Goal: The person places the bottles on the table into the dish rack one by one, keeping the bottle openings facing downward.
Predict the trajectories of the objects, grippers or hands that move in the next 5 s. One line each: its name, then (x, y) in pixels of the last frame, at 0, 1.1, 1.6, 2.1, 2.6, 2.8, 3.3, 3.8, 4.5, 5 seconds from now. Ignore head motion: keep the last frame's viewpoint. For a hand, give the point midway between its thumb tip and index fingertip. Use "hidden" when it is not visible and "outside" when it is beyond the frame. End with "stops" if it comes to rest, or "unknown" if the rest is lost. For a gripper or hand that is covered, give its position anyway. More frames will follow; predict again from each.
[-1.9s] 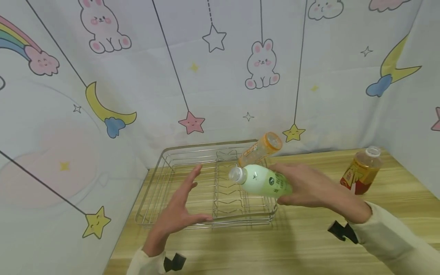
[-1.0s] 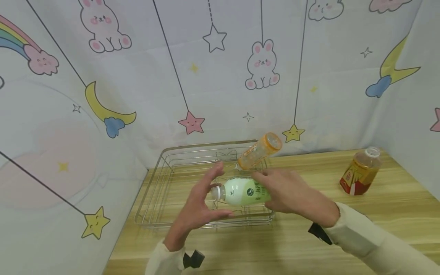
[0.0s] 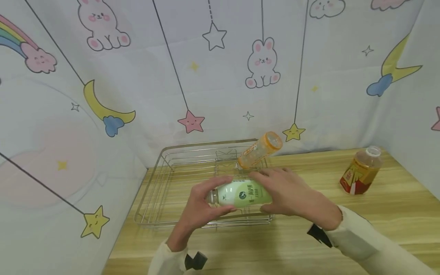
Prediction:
green-label plastic bottle: (252, 192) (256, 193) (257, 194) (255, 195) (259, 191) (264, 189) (273, 182) (281, 172) (286, 165) (286, 163)
left hand: (230, 194) (227, 195) (229, 197) (227, 197) (214, 194) (206, 195) (184, 197) (166, 200) (157, 206) (151, 203)
right hand: (251, 192) (279, 183) (277, 188) (276, 188) (280, 184) (285, 182) (293, 177) (301, 168) (305, 160) (304, 156)

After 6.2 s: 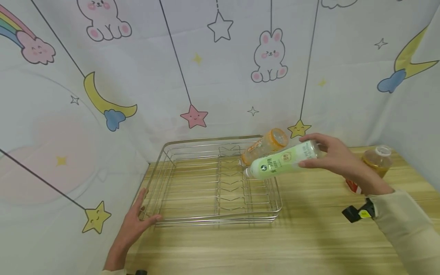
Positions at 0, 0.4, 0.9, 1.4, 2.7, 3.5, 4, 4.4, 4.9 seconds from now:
green-label plastic bottle: (282, 160) (278, 162) (273, 163) (269, 165) (269, 167) stops
right hand: (294, 151) (285, 153) (276, 154) (273, 154) (279, 161) (296, 154) (359, 130) (374, 141) (375, 153)

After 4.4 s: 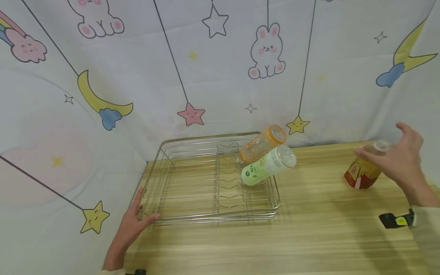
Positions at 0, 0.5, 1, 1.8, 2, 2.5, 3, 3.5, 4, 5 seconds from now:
red and gold-label plastic bottle: (366, 167) (366, 167) (368, 167) (368, 166) (369, 166) (369, 166) (364, 158) (356, 157) (349, 164) (320, 179)
right hand: (372, 136) (373, 148) (362, 158) (360, 169) (361, 169) (358, 168) (353, 161) (344, 160) (336, 168) (307, 181)

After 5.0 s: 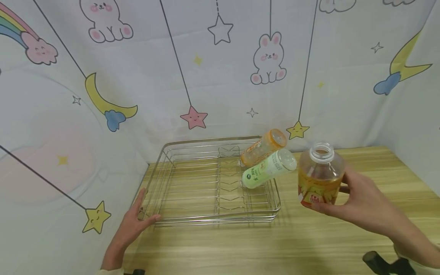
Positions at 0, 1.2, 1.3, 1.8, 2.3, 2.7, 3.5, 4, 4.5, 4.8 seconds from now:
red and gold-label plastic bottle: (320, 179) (291, 187) (289, 188) (277, 191) (269, 202) (264, 209) (261, 215) (260, 215) (260, 214) (258, 212)
left hand: (149, 198) (169, 200) (172, 201) (191, 204) (212, 210) (226, 214) (244, 217) (246, 216) (240, 215) (236, 213)
right hand: (307, 184) (281, 191) (279, 192) (273, 197) (270, 203) (270, 208) (266, 210) (265, 212) (264, 212) (274, 208)

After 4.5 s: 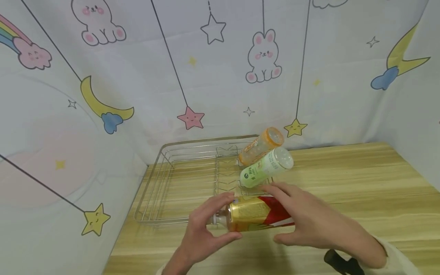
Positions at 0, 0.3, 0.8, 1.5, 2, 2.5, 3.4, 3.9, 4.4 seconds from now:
red and gold-label plastic bottle: (256, 213) (254, 211) (251, 207) (252, 207) (251, 203) (262, 188) (275, 177) (280, 174) (280, 182)
left hand: (236, 216) (232, 214) (226, 211) (225, 209) (217, 205) (189, 197) (157, 191) (151, 194) (151, 196)
right hand: (259, 211) (270, 207) (276, 204) (276, 200) (275, 196) (286, 184) (296, 171) (300, 169) (295, 175)

